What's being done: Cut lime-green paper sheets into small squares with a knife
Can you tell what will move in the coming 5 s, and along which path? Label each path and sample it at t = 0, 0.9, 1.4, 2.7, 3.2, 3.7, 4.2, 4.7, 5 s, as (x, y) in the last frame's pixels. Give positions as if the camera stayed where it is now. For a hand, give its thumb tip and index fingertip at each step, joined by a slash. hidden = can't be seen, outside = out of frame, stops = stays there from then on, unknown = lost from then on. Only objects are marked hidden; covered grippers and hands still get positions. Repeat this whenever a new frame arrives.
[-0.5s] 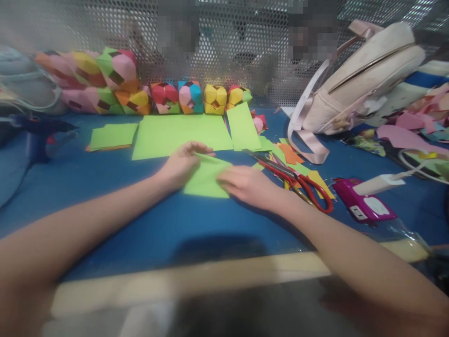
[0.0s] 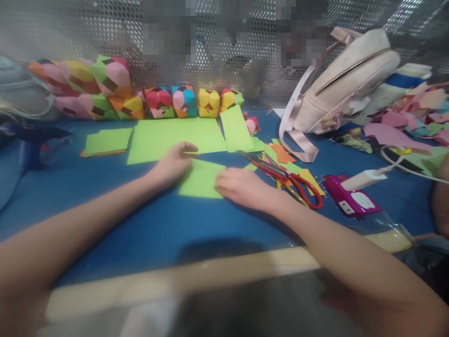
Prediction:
right hand: (218, 187)/(221, 194) (220, 187)/(222, 196) (218, 186)/(220, 195) (242, 176)/(223, 172) (184, 196)/(178, 190) (187, 197)/(182, 180) (177, 181)/(174, 167) (185, 184)/(183, 170) (209, 171)/(201, 163)

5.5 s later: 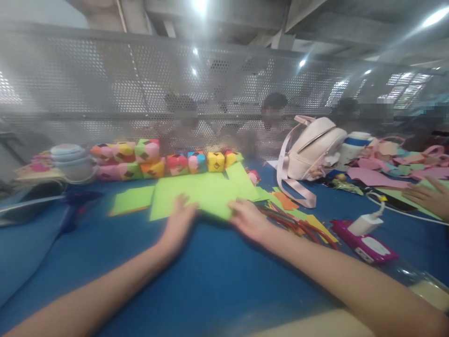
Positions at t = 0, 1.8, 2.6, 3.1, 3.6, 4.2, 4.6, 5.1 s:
small folded lime-green paper: (214, 202) (217, 223) (221, 230) stops
left hand: (198, 203)/(188, 193) (205, 220)/(200, 206) (207, 223)/(202, 215) (207, 224)/(200, 219) (206, 223)/(206, 210) stops
right hand: (222, 205)/(229, 204) (267, 214)/(259, 207) stops

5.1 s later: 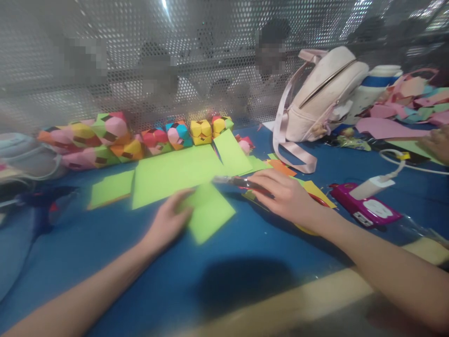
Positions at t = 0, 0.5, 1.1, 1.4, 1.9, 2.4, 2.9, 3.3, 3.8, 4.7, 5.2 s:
small folded lime-green paper: (208, 213) (209, 213) (207, 210) (202, 207) stops
red utility knife: (240, 183) (239, 184) (243, 193) (245, 200) (243, 201) (243, 201) (243, 202) (243, 204) (243, 209) (239, 216) (235, 217)
left hand: (191, 207)/(193, 192) (192, 208)/(192, 190) (191, 206)/(192, 192) (188, 202)/(187, 187) (186, 203)/(192, 201) (205, 216)/(210, 207) (206, 217)/(211, 210) (206, 218)/(212, 210) (206, 218)/(211, 211) (205, 216)/(206, 213) (202, 214)/(206, 212)
right hand: (254, 190)/(245, 185) (256, 191)/(246, 187) (254, 194)/(245, 192) (252, 201)/(244, 199) (249, 201)/(240, 200) (251, 202)/(242, 200) (252, 204)/(245, 204) (252, 205)/(246, 207) (253, 211)/(245, 212) (249, 220)/(242, 220) (246, 222)/(238, 221)

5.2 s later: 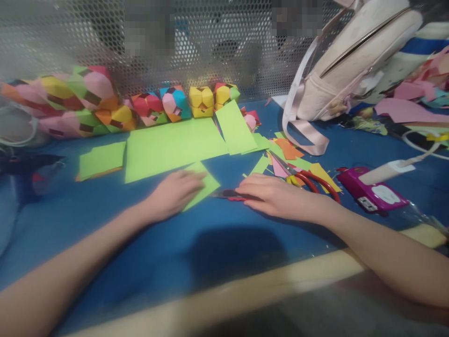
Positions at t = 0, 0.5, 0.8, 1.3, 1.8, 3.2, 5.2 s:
small folded lime-green paper: (198, 183) (199, 184) (199, 184) (200, 185) (200, 185) (199, 185) (185, 165)
red utility knife: (234, 196) (230, 199) (227, 202) (223, 205) (220, 207) (237, 180) (270, 172)
left hand: (200, 191)/(203, 190) (200, 191)/(204, 190) (200, 191)/(204, 190) (201, 190)/(205, 191) (198, 191)/(206, 190) (198, 190)/(207, 190) (168, 161)/(167, 162)
right hand: (245, 201)/(237, 199) (242, 204)/(233, 203) (238, 208)/(229, 206) (234, 212)/(224, 208) (230, 213)/(219, 210) (244, 185)/(234, 177) (196, 156)/(202, 147)

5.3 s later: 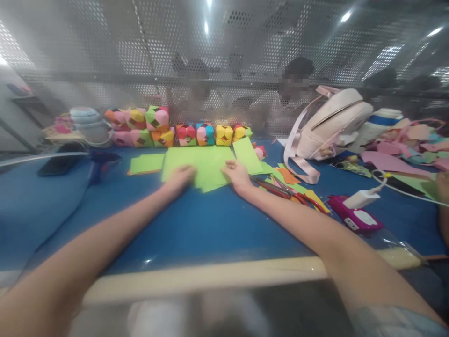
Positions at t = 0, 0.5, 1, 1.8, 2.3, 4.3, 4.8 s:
small folded lime-green paper: (210, 174) (210, 169) (208, 163) (209, 177) (210, 178) (210, 179) (159, 154)
left hand: (199, 170)/(195, 172) (194, 171)/(190, 172) (188, 172)/(187, 171) (197, 177)/(198, 176) (196, 182)/(196, 182) (205, 181)/(203, 175) (159, 161)/(159, 152)
right hand: (218, 168)/(223, 164) (227, 162)/(229, 165) unknown

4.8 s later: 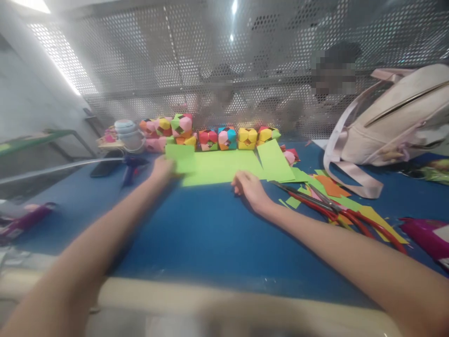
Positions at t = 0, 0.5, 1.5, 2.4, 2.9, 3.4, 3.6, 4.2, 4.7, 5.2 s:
small folded lime-green paper: (180, 158) (177, 161) (170, 167) stops
lime-green paper strip: (274, 160) (274, 160) (279, 149) (232, 174) (231, 185) (237, 193) (245, 202) (246, 209) (244, 214) (245, 216)
right hand: (233, 168)/(235, 182) (232, 171)/(233, 183) (252, 167)/(251, 170) (242, 165)/(233, 164) (249, 181)/(239, 174) (241, 184)/(237, 185) (231, 182)/(227, 179) (228, 187)/(226, 187) (229, 197)/(224, 201) (230, 201)/(229, 207)

